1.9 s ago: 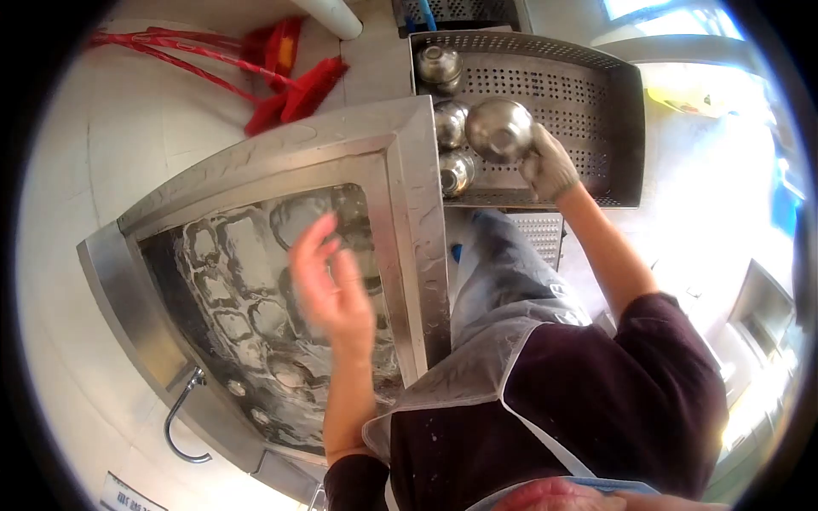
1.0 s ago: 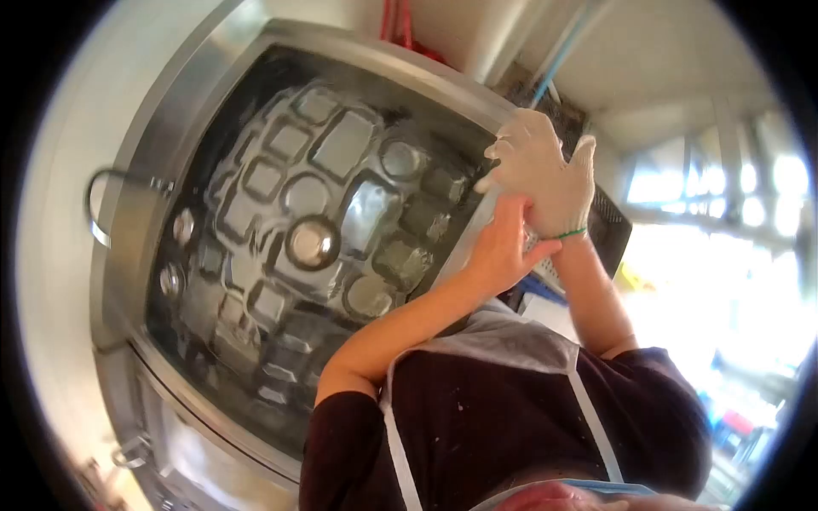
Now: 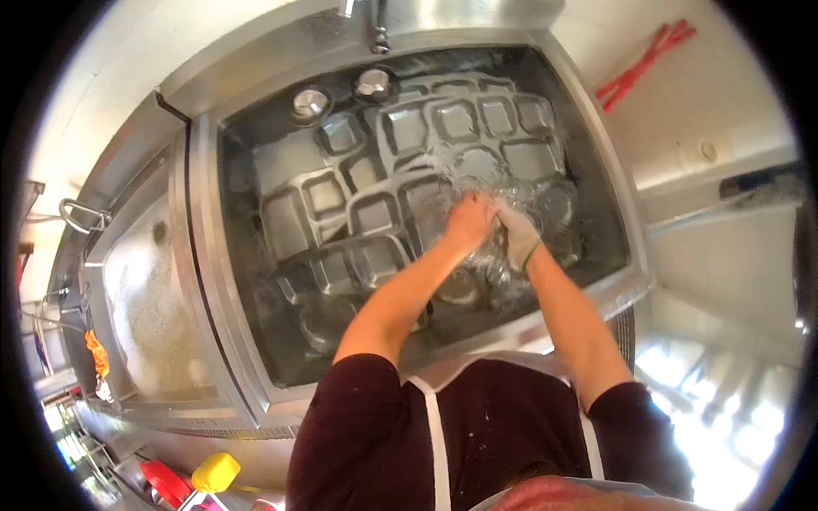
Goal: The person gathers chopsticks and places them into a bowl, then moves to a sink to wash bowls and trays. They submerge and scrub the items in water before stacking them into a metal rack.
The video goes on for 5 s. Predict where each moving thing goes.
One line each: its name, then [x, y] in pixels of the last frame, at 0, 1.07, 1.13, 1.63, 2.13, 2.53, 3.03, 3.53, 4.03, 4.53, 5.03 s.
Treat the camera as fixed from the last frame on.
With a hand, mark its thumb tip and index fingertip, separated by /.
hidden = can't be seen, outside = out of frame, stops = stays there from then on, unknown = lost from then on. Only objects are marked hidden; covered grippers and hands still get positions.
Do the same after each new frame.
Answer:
small steel bowl: [489, 236] [481, 274] [493, 276] [630, 229] [607, 283] [605, 270] stops
small steel bowl: [374, 84] [350, 162] [363, 166] [518, 101] [581, 233] [630, 234] [661, 305] [663, 297] [666, 296] [663, 309] [584, 287]
left hand: [492, 209]/[484, 193] [351, 173]/[340, 156] [349, 178]/[347, 153] [494, 86]/[528, 70] [601, 223]/[577, 216] [637, 240]/[637, 216] [666, 313]/[677, 316] [676, 284]/[682, 284] [676, 300]/[696, 283] [669, 301]/[683, 309] [592, 234]/[597, 228]
right hand: [497, 203]/[491, 210] [505, 264]/[505, 262] [513, 255]/[510, 258] [683, 257]/[663, 242] [613, 295]/[614, 299] [624, 282]/[619, 285] [673, 323]/[671, 315] [676, 294]/[680, 289] [672, 285]/[671, 278] [674, 327]/[671, 321] [595, 291]/[590, 292]

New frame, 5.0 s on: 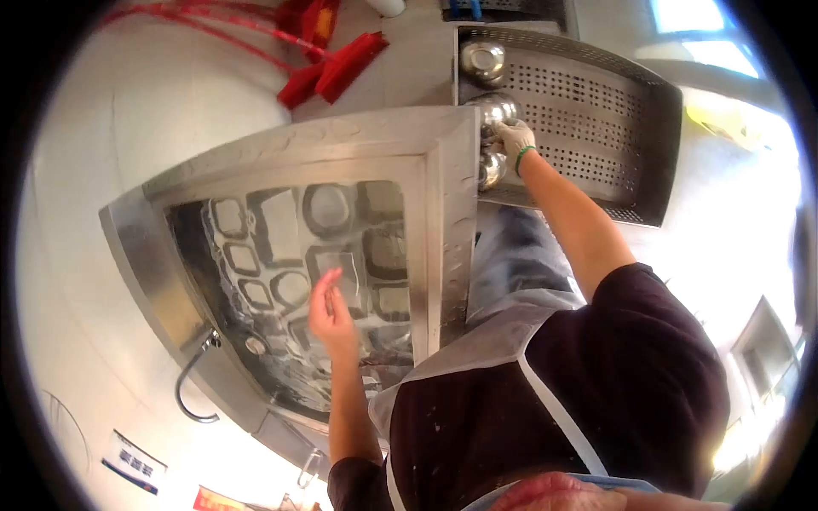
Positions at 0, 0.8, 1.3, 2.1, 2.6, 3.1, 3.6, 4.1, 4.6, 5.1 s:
small steel bowl: [256, 345] [282, 295] [295, 290] [310, 312] [331, 341] [603, 233] [519, 171] hidden hidden hidden
steel compartment tray: [343, 378] [343, 378] [343, 378] [343, 378] [343, 378] [343, 378] [343, 378] [343, 378] [343, 378] [360, 377]
left hand: [334, 288]/[329, 271] [279, 307]/[264, 306] [293, 305]/[285, 304] [336, 295]/[319, 281] [327, 337]/[322, 309] [472, 285]/[436, 255] [482, 287]/[443, 253] [468, 288]/[437, 259] [329, 305]/[308, 302] [371, 335]/[357, 335]
right hand: [495, 122]/[497, 122] [557, 220]/[556, 210] [384, 362]/[380, 353] [387, 367]/[379, 360] [364, 404]/[352, 383] [638, 252]/[629, 230] [537, 160]/[544, 180] [487, 170]/[495, 160] [546, 224]/[542, 202] [396, 375]/[385, 361]

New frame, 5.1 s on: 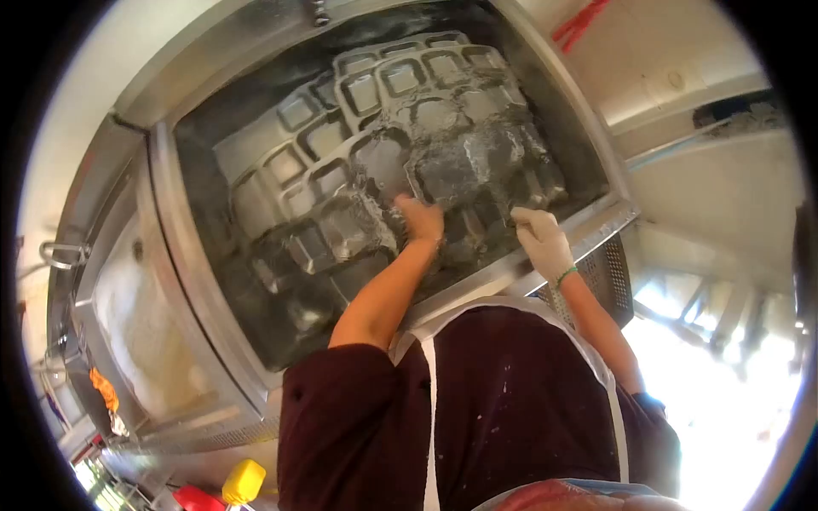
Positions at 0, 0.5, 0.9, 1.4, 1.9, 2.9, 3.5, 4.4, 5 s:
steel compartment tray: [428, 204] [407, 206] [250, 322] [326, 357] [353, 402] hidden hidden hidden hidden
steel compartment tray: [492, 166] [492, 166] [430, 204] [516, 91] [356, 243] [356, 376] [343, 376] [327, 489] hidden
steel compartment tray: hidden hidden hidden hidden hidden [391, 192] [370, 151] [361, 412] [353, 380]
left hand: [432, 203]/[405, 191] [362, 237]/[360, 235] [261, 420]/[254, 412] [372, 458]/[344, 444] [378, 449]/[353, 443] [369, 459]/[377, 457] [333, 451]/[346, 454] [319, 484]/[327, 447] [327, 439]/[327, 431]
right hand: [524, 230]/[519, 215] [475, 191]/[479, 189] [404, 178]/[412, 171] [552, 23]/[549, 16] [430, 150]/[414, 122] [346, 192]/[353, 180] [384, 43]/[384, 31] [395, 476]/[392, 474] [337, 309]/[322, 280]

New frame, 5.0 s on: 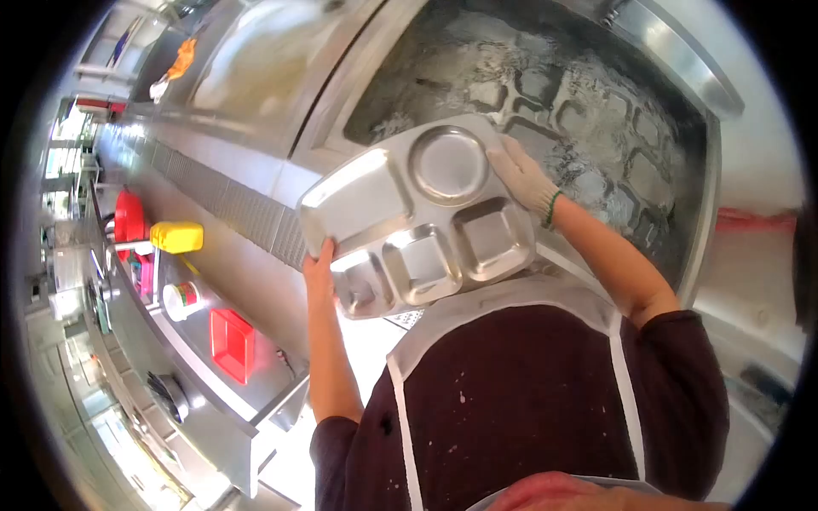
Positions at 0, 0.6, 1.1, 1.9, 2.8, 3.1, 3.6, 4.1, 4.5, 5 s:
steel compartment tray: hidden [497, 277] [513, 242] hidden [503, 263] hidden hidden hidden hidden [468, 191]
steel compartment tray: [417, 217] [408, 224] [422, 204] [526, 210] hidden hidden hidden hidden hidden hidden
steel compartment tray: hidden [541, 170] [639, 77] [420, 203] [401, 224] [419, 210] [417, 204] [366, 290] [515, 244] [512, 238]
steel compartment tray: hidden hidden hidden hidden [568, 200] [604, 178] [668, 20] [425, 190] [419, 200] [391, 227]
left hand: [328, 240]/[328, 241] [326, 238]/[325, 247] [337, 251]/[335, 244] [326, 254]/[339, 246] [330, 249]/[330, 251] [335, 245]/[334, 248] [330, 245]/[312, 228] [299, 230]/[318, 220] [321, 229]/[323, 234] [314, 229]/[315, 238]
right hand: [491, 155]/[493, 137] [561, 143]/[562, 140] [686, 75]/[695, 71] [503, 249]/[498, 252] [555, 180]/[559, 176] [612, 127]/[608, 124] unknown

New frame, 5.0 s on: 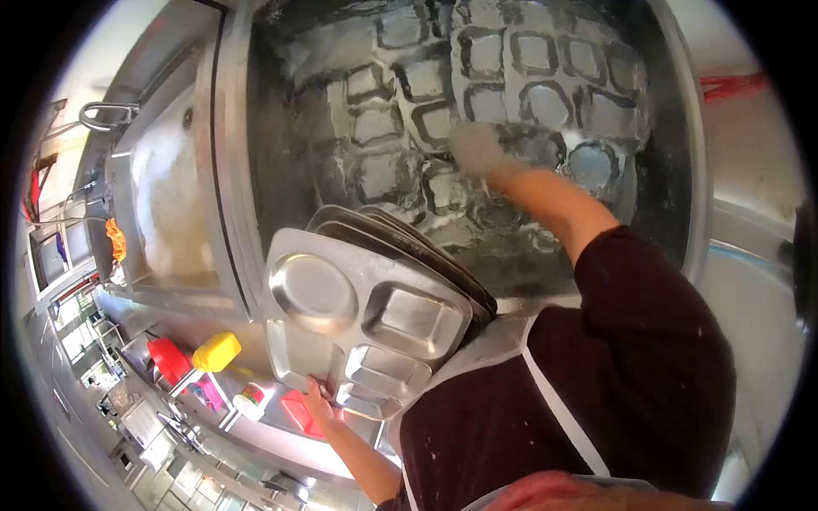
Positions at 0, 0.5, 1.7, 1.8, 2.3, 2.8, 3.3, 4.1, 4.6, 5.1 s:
steel compartment tray: [415, 243] hidden hidden hidden hidden hidden outside [593, 478] [633, 382] [605, 399]
steel compartment tray: hidden hidden hidden hidden hidden hidden [371, 510] [586, 483] [623, 376] [601, 393]
steel compartment tray: hidden hidden hidden hidden hidden hidden [375, 472] [576, 470] [613, 378] [599, 386]
steel compartment tray: [477, 284] [472, 276] hidden hidden hidden hidden [389, 467] [569, 474] [606, 382] [597, 380]
steel compartment tray: [364, 326] [362, 305] hidden hidden [469, 338] [446, 370] [404, 422] [558, 464] [595, 382] [599, 374]
steel compartment tray: [498, 185] [617, 149] [334, 453] [328, 448] [348, 458] outside outside outside [611, 449] [625, 367]
left hand: [305, 375]/[311, 375] [307, 371]/[309, 365] [301, 385]/[299, 366] [300, 380]/[298, 363] [282, 380]/[291, 366] [280, 355]/[279, 326] [254, 431]/[217, 412] outside [577, 416]/[594, 410] [589, 359]/[605, 359]
right hand: [462, 151]/[462, 148] [656, 73]/[649, 55] [420, 302]/[414, 242] [395, 306]/[386, 259] [429, 305]/[424, 280] [477, 444]/[507, 409] [528, 482]/[590, 442] [523, 425]/[522, 417] [618, 409]/[617, 392] [589, 403]/[581, 390]

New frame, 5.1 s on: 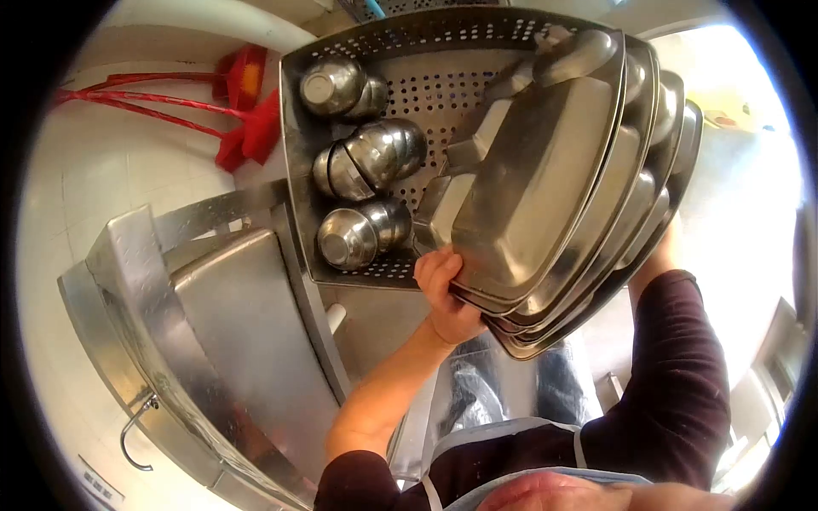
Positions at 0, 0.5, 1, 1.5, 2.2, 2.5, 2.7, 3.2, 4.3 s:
steel compartment tray: [684, 172] [678, 154] [697, 172] [667, 176] hidden hidden hidden hidden hidden
steel compartment tray: [665, 172] [654, 179] [683, 170] [651, 165] hidden hidden hidden hidden hidden
steel compartment tray: [645, 179] [626, 183] [666, 166] [635, 159] hidden hidden hidden hidden hidden
steel compartment tray: [629, 179] [602, 182] [649, 163] [613, 150] hidden hidden hidden hidden hidden
steel compartment tray: [611, 176] [572, 177] [629, 153] [582, 113] hidden hidden hidden hidden hidden
steel compartment tray: [530, 179] [526, 158] [583, 125] [554, 148] [524, 398] hidden hidden hidden hidden
steel compartment tray: hidden hidden hidden hidden hidden [222, 392] [222, 392] [247, 335] outside
left hand: [505, 287]/[482, 279] [556, 312]/[538, 276] [592, 268]/[570, 252] [579, 282]/[572, 266] [411, 496]/[398, 484] outside outside [246, 376]/[245, 369] outside
right hand: [690, 181]/[660, 187] [656, 114]/[639, 129] [700, 139]/[681, 134] [659, 146]/[662, 146] [770, 248]/[778, 218] outside unknown

